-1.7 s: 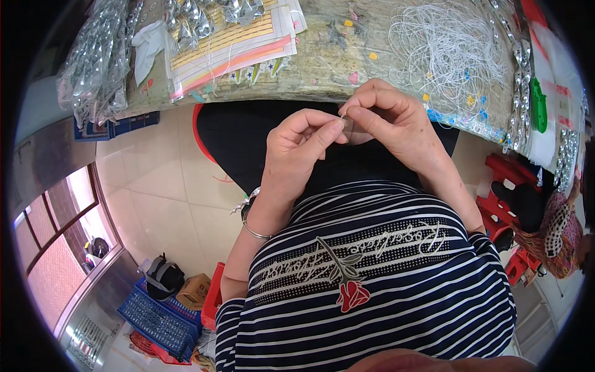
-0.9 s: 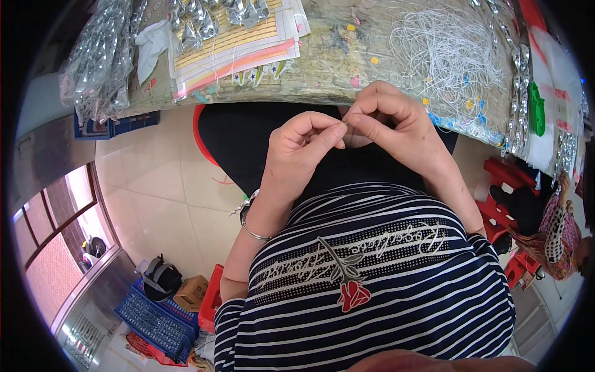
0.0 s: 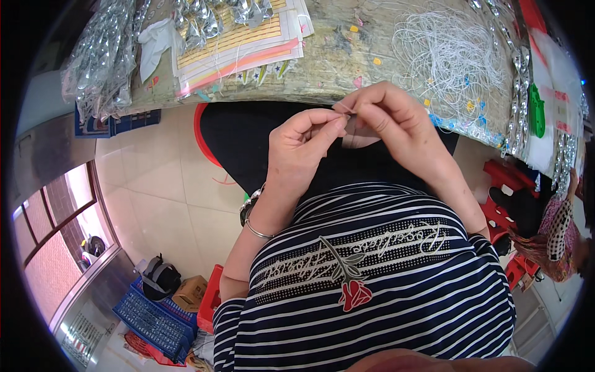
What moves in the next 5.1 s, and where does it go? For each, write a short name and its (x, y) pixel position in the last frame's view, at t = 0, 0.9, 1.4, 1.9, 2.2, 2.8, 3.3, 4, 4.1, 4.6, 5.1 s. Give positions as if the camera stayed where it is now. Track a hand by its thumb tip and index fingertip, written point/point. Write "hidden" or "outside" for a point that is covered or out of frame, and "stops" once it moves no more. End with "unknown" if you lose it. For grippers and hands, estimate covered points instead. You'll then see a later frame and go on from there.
twisted silver metal strip: (249, 203) (251, 201) (250, 202) (251, 200) (250, 200) (250, 202) (246, 202) hidden hidden hidden (263, 220)
short white string: (349, 112) (341, 113) (338, 114) (335, 113) (335, 113) (334, 115) (330, 113) hidden hidden hidden (390, 131)
left hand: (339, 123)/(341, 116) (337, 122)/(339, 124) (334, 123)/(340, 125) (336, 125)/(338, 123) (336, 124)/(337, 122) (333, 125)/(334, 121) (328, 121)/(331, 121) (319, 130)/(320, 127) (321, 132)/(321, 129) (335, 136)/(333, 131) (343, 151)/(347, 148)
right hand: (366, 107)/(360, 111) (353, 113)/(352, 113) (350, 109)/(341, 107) (352, 119)/(347, 111) (352, 119)/(349, 109) (347, 120)/(347, 114) (340, 114)/(339, 112) (337, 132)/(333, 126) (337, 136)/(336, 129) (357, 129)/(350, 130) (456, 87)/(449, 89)

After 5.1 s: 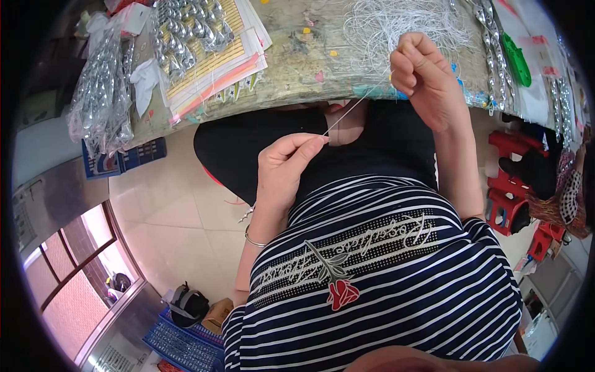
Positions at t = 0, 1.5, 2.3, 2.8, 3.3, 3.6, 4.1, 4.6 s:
twisted silver metal strip: (248, 213) (472, 23) (535, 33) (468, 83) (350, 14) (368, 23) (498, 42) (492, 50)
left hand: (315, 140)/(320, 138) (258, 137)/(258, 125) (279, 144)/(282, 139) (368, 110)/(359, 68) (350, 42)/(366, 47) (380, 51)/(390, 52) (357, 122)/(364, 114) (321, 145)/(327, 138)
right hand: (400, 49)/(394, 54) (498, 75)/(486, 78) (561, 91)/(552, 81) (512, 76)/(505, 72) (393, 109)/(407, 45) (405, 98)/(413, 59) (508, 75)/(509, 68) (487, 65)/(512, 66)

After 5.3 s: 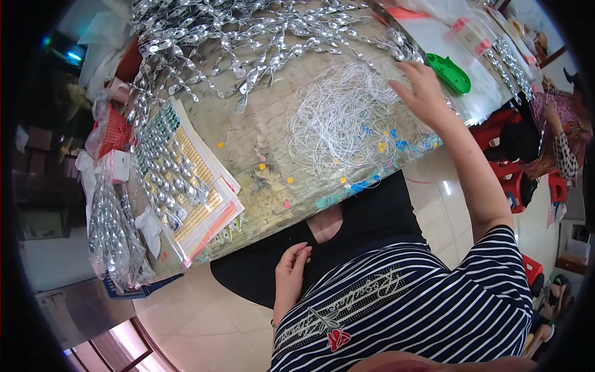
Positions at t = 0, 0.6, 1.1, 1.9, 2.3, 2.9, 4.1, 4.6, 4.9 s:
twisted silver metal strip: hidden (323, 24) (371, 15) (301, 245) (304, 247) (274, 243) (270, 246) (283, 243) (279, 238)
short white string: hidden hidden hidden hidden hidden hidden (300, 231) (297, 246) (287, 227)
left hand: (304, 252)/(307, 244) (298, 252)/(299, 242) (297, 254)/(299, 245) (304, 252)/(309, 241) (308, 254)/(314, 248) (285, 248)/(286, 236) (281, 251)/(284, 251) (294, 250)/(296, 255) (281, 248)/(285, 235)
right hand: (395, 84)/(401, 63) (349, 22)/(351, 27) (415, 12)/(414, 28) (314, 202)/(318, 198) (367, 83)/(358, 72) (310, 175)/(305, 172) (319, 216)/(316, 213) (303, 247)/(300, 243) (303, 225)/(301, 226)

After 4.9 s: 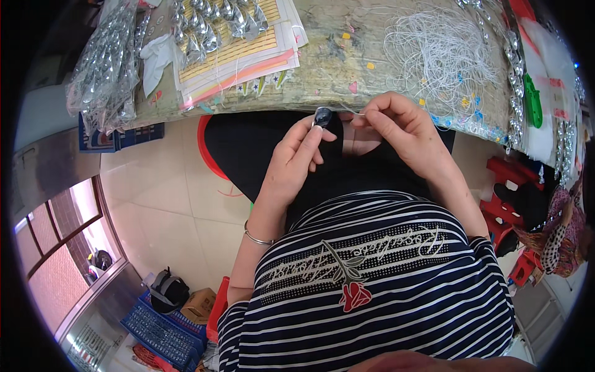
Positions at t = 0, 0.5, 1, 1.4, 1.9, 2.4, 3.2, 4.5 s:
twisted silver metal strip: (321, 119) (327, 121) (326, 122) (326, 123) (325, 123) (334, 129) (339, 145) (245, 203)
short white string: (348, 110) (343, 128) (338, 126) (337, 121) (335, 124) (336, 122) (349, 134) (345, 143)
left hand: (319, 131)/(327, 121) (321, 133)/(328, 118) (319, 133)/(326, 120) (320, 134)/(328, 120) (319, 135)/(326, 120) (329, 143)/(334, 130) (338, 162)/(343, 137) (323, 146)/(327, 141)
right hand: (370, 117)/(364, 117) (356, 123)/(354, 122) (355, 124)/(355, 121) (351, 129)/(355, 126) (350, 132)/(354, 129) (348, 130)/(352, 125) (353, 121)/(351, 121) (366, 136)/(368, 134)

